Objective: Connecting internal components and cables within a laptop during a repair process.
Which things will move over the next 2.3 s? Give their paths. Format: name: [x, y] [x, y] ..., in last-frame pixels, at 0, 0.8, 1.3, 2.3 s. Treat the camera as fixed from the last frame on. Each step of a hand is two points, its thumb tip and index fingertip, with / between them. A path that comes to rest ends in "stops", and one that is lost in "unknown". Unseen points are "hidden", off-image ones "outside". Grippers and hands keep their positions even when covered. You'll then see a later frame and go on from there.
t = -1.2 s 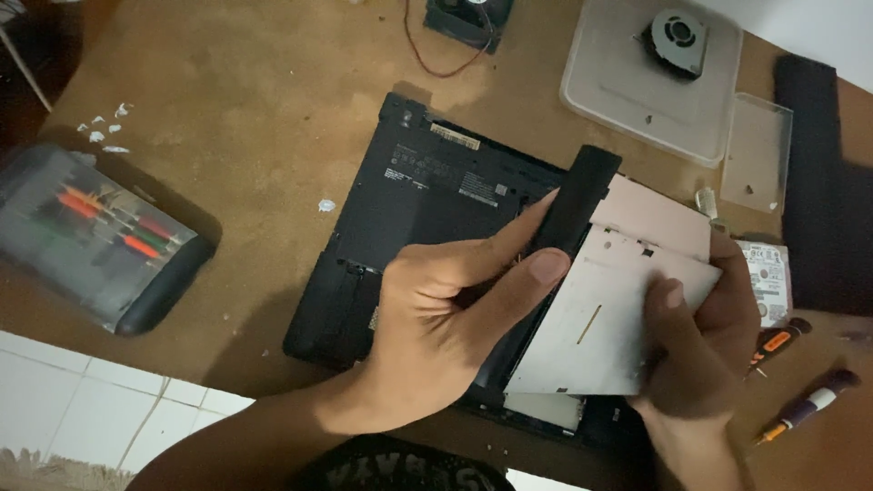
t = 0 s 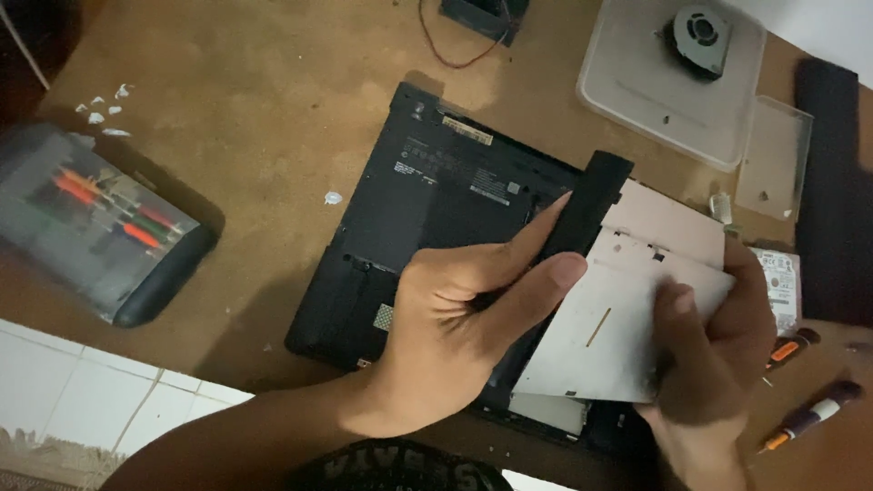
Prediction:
silver optical drive: [625, 293] [631, 309] [638, 309] [652, 293]
black plastic drive bezel: [566, 252] [578, 261] [583, 274] [559, 346]
left hand: [564, 277]/[567, 201] [562, 284]/[574, 204] [570, 299]/[578, 219] [540, 272]/[561, 296]
right hand: [674, 287]/[696, 245] [678, 287]/[668, 233] [689, 288]/[686, 235] [695, 273]/[689, 243]

